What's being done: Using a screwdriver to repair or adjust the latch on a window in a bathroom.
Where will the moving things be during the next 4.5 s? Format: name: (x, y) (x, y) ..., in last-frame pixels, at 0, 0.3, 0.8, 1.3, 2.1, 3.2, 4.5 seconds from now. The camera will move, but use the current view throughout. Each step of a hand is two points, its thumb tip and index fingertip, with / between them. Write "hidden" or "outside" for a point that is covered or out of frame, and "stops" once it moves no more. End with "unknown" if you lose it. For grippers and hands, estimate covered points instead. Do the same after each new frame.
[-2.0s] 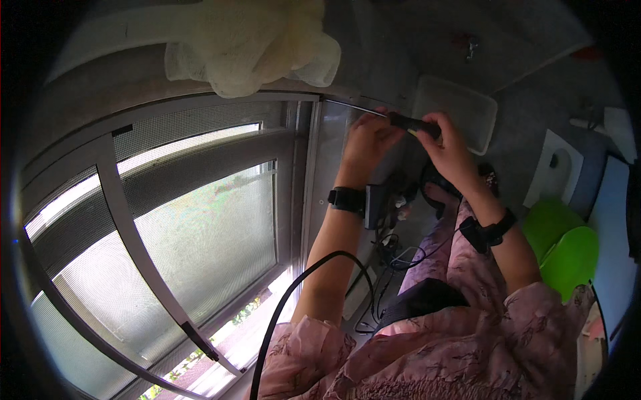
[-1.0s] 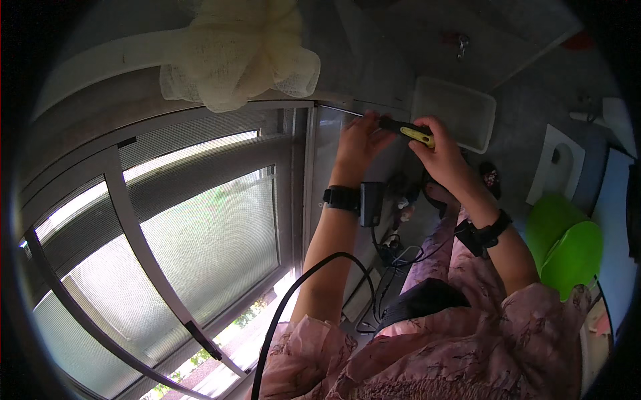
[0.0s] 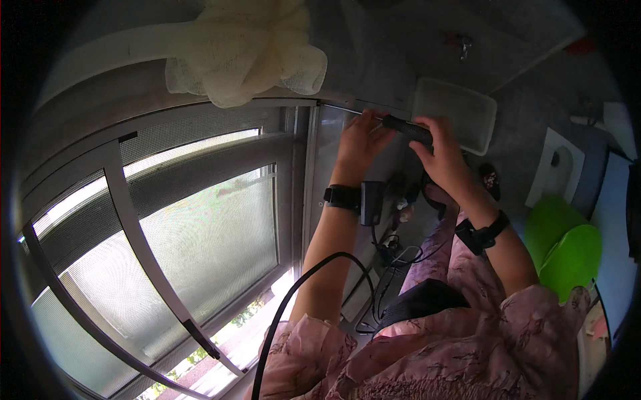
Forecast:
black and yellow screwdriver: (388, 121) (387, 121) (403, 130) (381, 184) (197, 141) (130, 91) (318, 202)
left hand: (367, 110)/(377, 112) (366, 112)/(377, 114) (374, 125)/(386, 124) (334, 189)/(351, 184) (305, 277)/(309, 266) (210, 336)/(203, 319) (319, 371)/(318, 363)
right hand: (413, 140)/(418, 123) (413, 140)/(419, 121) (432, 140)/(434, 134) (408, 195)/(408, 177) (232, 182)/(228, 173) (167, 123)/(154, 104) (346, 214)/(339, 204)

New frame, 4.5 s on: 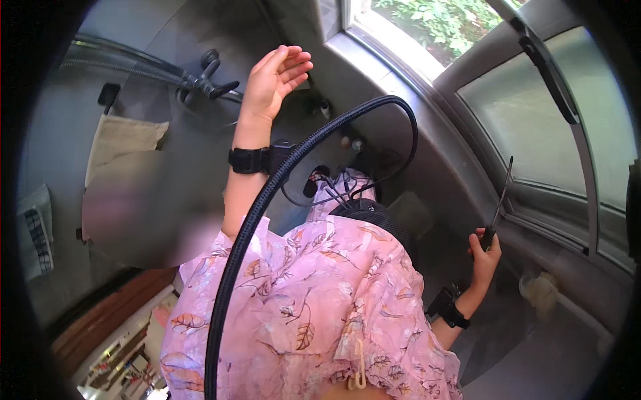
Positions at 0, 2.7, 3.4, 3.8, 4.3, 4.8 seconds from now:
black and yellow screwdriver: (492, 228) (405, 174) (395, 186) (390, 183) (392, 175) (415, 202)
left hand: (283, 48)/(298, 50) outside outside outside outside outside
right hand: (474, 234)/(478, 231) (394, 182)/(397, 178) (388, 195)/(392, 197) (386, 191)/(391, 191) (391, 186)/(399, 184) (412, 212)/(416, 209)

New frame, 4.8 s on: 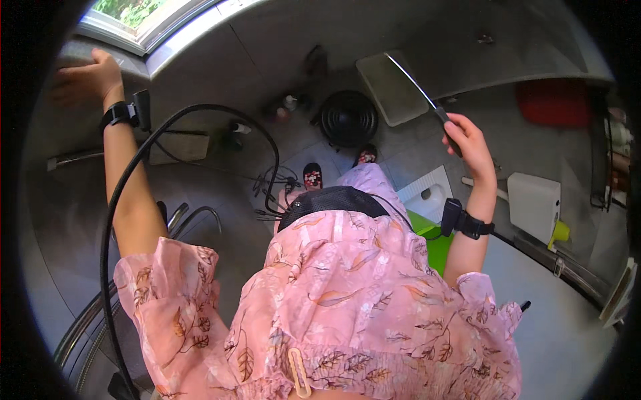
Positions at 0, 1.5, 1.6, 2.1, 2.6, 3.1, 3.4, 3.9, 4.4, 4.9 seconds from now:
black and yellow screwdriver: (440, 112) (450, 163) (448, 162) (449, 172) (458, 173) (427, 133) (301, 63) (211, 91) (180, 76) (178, 71)
right hand: (448, 124)/(445, 119) (455, 174)/(454, 168) (455, 174)/(454, 168) (454, 184)/(453, 178) (462, 188)/(460, 181) (437, 153)/(437, 137) (323, 73)/(318, 64) (217, 103)/(218, 98) (182, 85)/(186, 93) (178, 82)/(183, 87)

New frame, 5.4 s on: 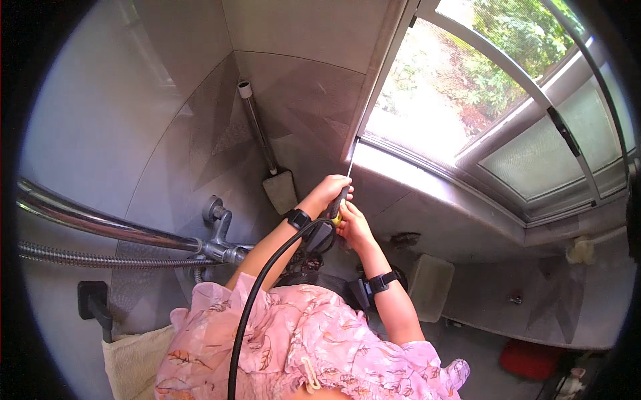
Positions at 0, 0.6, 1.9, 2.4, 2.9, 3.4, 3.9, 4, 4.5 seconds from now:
left hand: (350, 178)/(352, 183) (347, 180)/(348, 190) (348, 178)/(349, 183) (332, 188)/(336, 194) (334, 186)/(340, 199) (338, 185)/(340, 196) (335, 182)/(346, 198) (334, 183)/(345, 199) (332, 180)/(341, 195)
right hand: (342, 204)/(335, 201) (343, 201)/(334, 197) (344, 198)/(334, 194) (336, 191)/(331, 196) (338, 186)/(337, 193) (341, 184)/(336, 189) (344, 179)/(337, 187) stops

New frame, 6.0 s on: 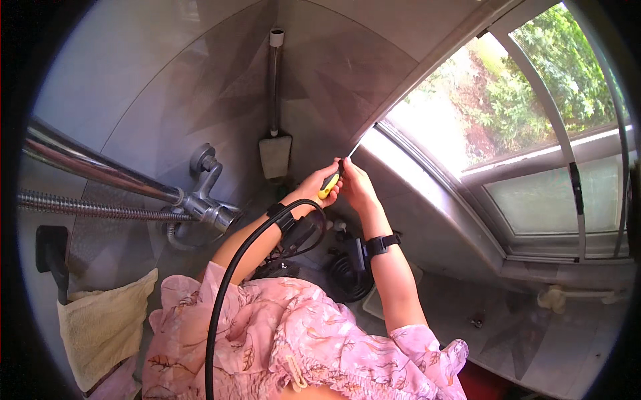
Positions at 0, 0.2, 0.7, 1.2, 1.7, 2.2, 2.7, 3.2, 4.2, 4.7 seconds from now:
right hand: (347, 157)/(336, 164) (350, 156)/(342, 162) (347, 151)/(346, 162) (344, 155)/(343, 161) (340, 156)/(340, 164) (345, 157)/(341, 162) (343, 157)/(337, 160) (345, 159)/(340, 162) (354, 161)/(345, 160) (354, 156)/(350, 161)

